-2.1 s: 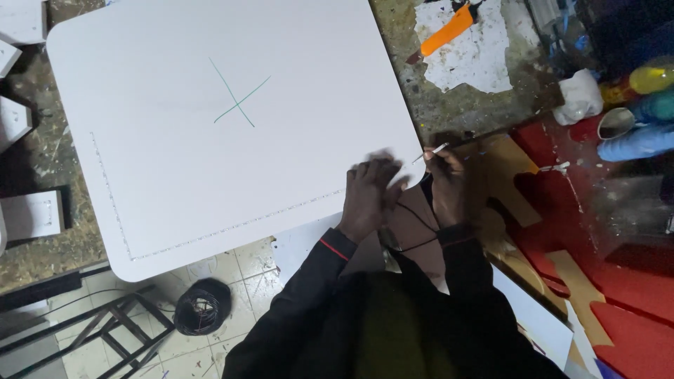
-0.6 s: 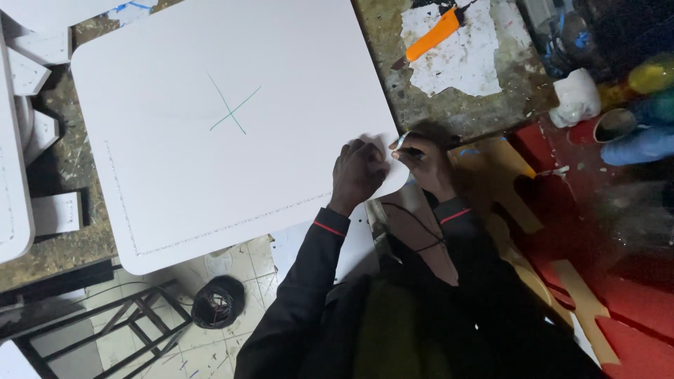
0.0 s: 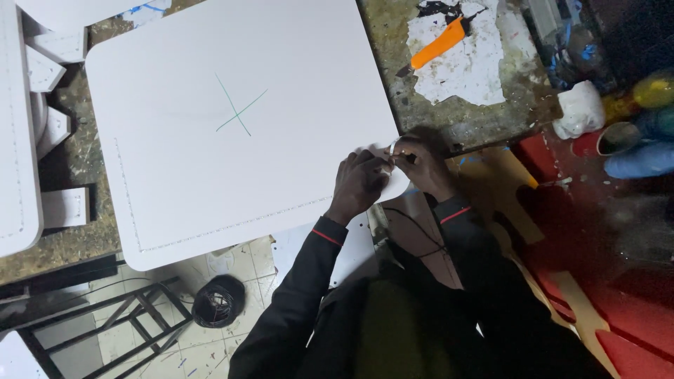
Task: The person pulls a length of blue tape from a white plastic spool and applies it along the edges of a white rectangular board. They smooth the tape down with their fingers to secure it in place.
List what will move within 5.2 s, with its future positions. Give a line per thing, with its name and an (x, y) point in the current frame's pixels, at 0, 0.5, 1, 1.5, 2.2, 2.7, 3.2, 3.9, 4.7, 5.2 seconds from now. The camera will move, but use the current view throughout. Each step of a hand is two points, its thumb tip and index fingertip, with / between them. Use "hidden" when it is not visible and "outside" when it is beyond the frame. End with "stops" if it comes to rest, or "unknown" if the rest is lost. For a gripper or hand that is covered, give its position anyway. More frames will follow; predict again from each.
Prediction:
white LED tape strip with blue backing: (393, 149) (394, 150) (395, 147) (390, 149) (391, 140) (403, 132) (411, 135) (359, 113) (363, 131) hidden
left hand: (387, 180)/(390, 173) (387, 175)/(384, 164) (389, 175)/(381, 173) (391, 177)/(388, 169) (392, 195)/(389, 171) (379, 166)/(375, 151) (389, 155)/(380, 144) (380, 155)/(376, 150) (347, 137)/(348, 120) (300, 14)/(295, 0)
right hand: (389, 154)/(389, 154) (389, 160)/(392, 158) (384, 148)/(393, 154) (386, 157)/(390, 159) (387, 151)/(391, 144) (423, 156)/(429, 147) (417, 182)/(420, 179) (347, 141)/(324, 115) (362, 143)/(355, 139) (307, 39)/(304, 39)

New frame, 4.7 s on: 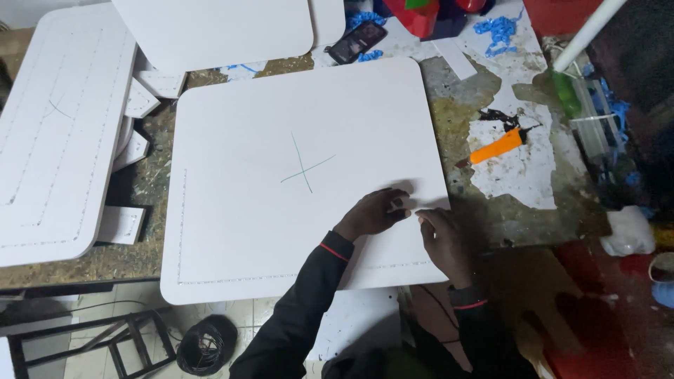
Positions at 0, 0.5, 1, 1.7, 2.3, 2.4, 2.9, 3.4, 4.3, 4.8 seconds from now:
white LED tape strip with blue backing: (423, 210) hidden hidden hidden hidden hidden (464, 226) (467, 242) (457, 264) (398, 252)
left hand: (408, 212)/(408, 195) (375, 96)/(373, 85) (374, 76)/(361, 67) (373, 79)/(360, 71) (375, 82)/(363, 73) (372, 77)/(365, 76) (465, 233)/(471, 213) (476, 235)/(470, 233) (447, 220)/(442, 201) (330, 306)/(334, 313)
right hand: (420, 220)/(414, 215) (381, 119)/(379, 119) (388, 62)/(381, 38) (390, 52)/(383, 28) (395, 116)/(388, 110) (415, 138)/(408, 132) (482, 234)/(477, 230) (464, 262)/(462, 249) (474, 279)/(463, 265) (441, 250)/(465, 259)

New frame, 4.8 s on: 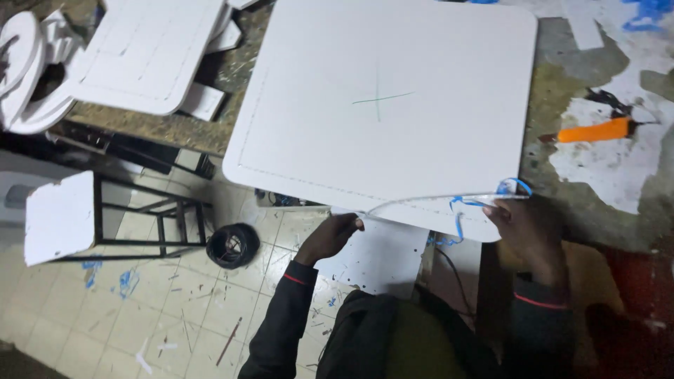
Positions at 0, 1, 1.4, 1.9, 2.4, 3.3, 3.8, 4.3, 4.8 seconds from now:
white LED tape strip with blue backing: (442, 197) (343, 178) (482, 76) (466, 11) (446, 47) (444, 59) (432, 61) (429, 107) (438, 98)
left hand: (362, 222)/(362, 232) (212, 141)/(205, 129) outside (471, 210)/(478, 182) (479, 199)/(483, 178) (489, 102)/(485, 110) (501, 106)/(486, 75) (505, 110)/(503, 104) (510, 95)/(501, 97)
right hand: (486, 210)/(508, 225) (415, 168)/(413, 181) (507, 109)/(540, 85) (491, 212)/(495, 204) (502, 181)/(492, 177) (501, 169)/(499, 165) (529, 40)/(532, 44) (531, 102)/(554, 75) (482, 197)/(482, 189)

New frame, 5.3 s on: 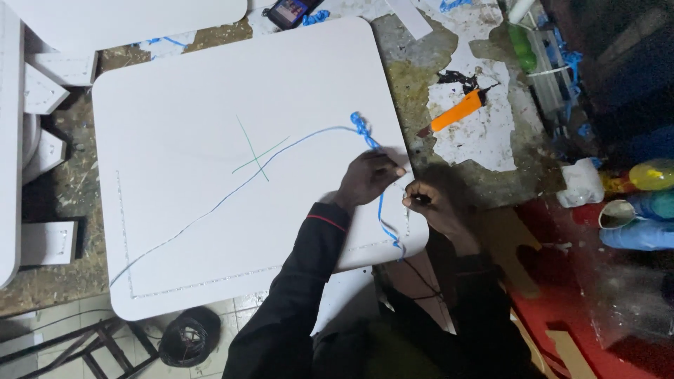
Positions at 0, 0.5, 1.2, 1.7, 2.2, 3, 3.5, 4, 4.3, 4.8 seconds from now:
white LED tape strip with blue backing: (316, 134) (325, 151) (320, 148) (315, 153) (324, 147) (317, 156) (313, 157) (283, 176) (268, 181) (309, 134)
left hand: (408, 171)/(395, 172) (402, 196)/(411, 172) (386, 170)/(385, 161) (392, 149)/(393, 143) (393, 147)/(392, 138) (384, 137)/(386, 129) (384, 134)/(386, 125) (373, 126)/(379, 116) (343, 122)/(349, 119) (323, 100)/(327, 108)
right hand: (403, 200)/(405, 198) (400, 195)/(400, 189) (408, 203)/(406, 190) (414, 222)/(407, 221) (417, 229)/(406, 223) (405, 219)/(398, 200) (379, 201)/(391, 174) (372, 183)/(388, 158) (372, 175)/(385, 151) (373, 141)/(375, 132)

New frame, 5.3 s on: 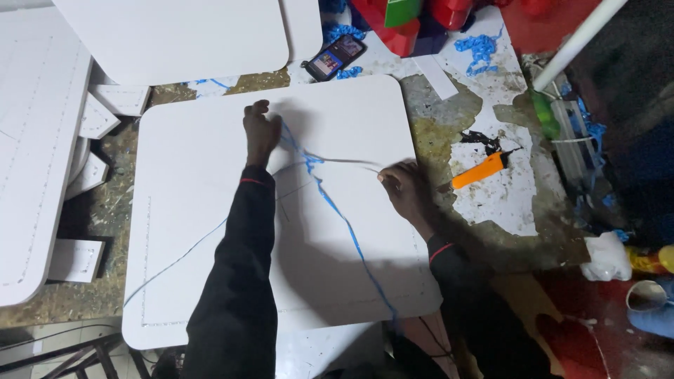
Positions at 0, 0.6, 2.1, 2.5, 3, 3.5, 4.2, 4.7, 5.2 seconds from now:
white LED tape strip with blue backing: (305, 160) (306, 181) (318, 139) (314, 138) (311, 146) stops
left hand: (277, 118)/(267, 102) (371, 147)/(377, 153) (384, 97)/(383, 101) (383, 88)/(378, 93) (388, 90)/(375, 93) stops
right hand: (379, 178)/(379, 175) (372, 153)/(369, 157) (420, 206)/(414, 194) (411, 216)/(404, 211) (409, 215)/(401, 211) (406, 209)/(398, 193) (406, 241)/(397, 212) (387, 244)/(403, 214) (364, 155)/(383, 132)

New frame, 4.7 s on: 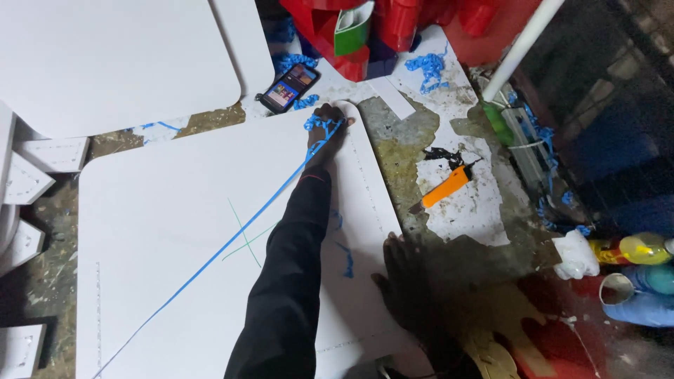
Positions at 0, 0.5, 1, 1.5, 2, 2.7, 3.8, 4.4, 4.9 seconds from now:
white LED tape strip with blue backing: (284, 185) (282, 183) (279, 171) (260, 157) (181, 148) (232, 169) (246, 191) stops
left hand: (354, 119)/(342, 118) (351, 116)/(340, 119) (343, 103)/(334, 114) (334, 105)/(326, 105) (206, 110)/(217, 117) (334, 111)/(336, 110) (338, 111)/(339, 108) (336, 113)/(341, 111) (337, 117)/(341, 113)
right hand: (373, 274)/(386, 241) (337, 183)/(353, 157) (327, 143)/(341, 122) (326, 140)/(343, 121) (327, 141)/(344, 122) (328, 139)/(343, 119) (340, 132)/(344, 117) (349, 130)/(346, 114) (349, 124)/(345, 114)

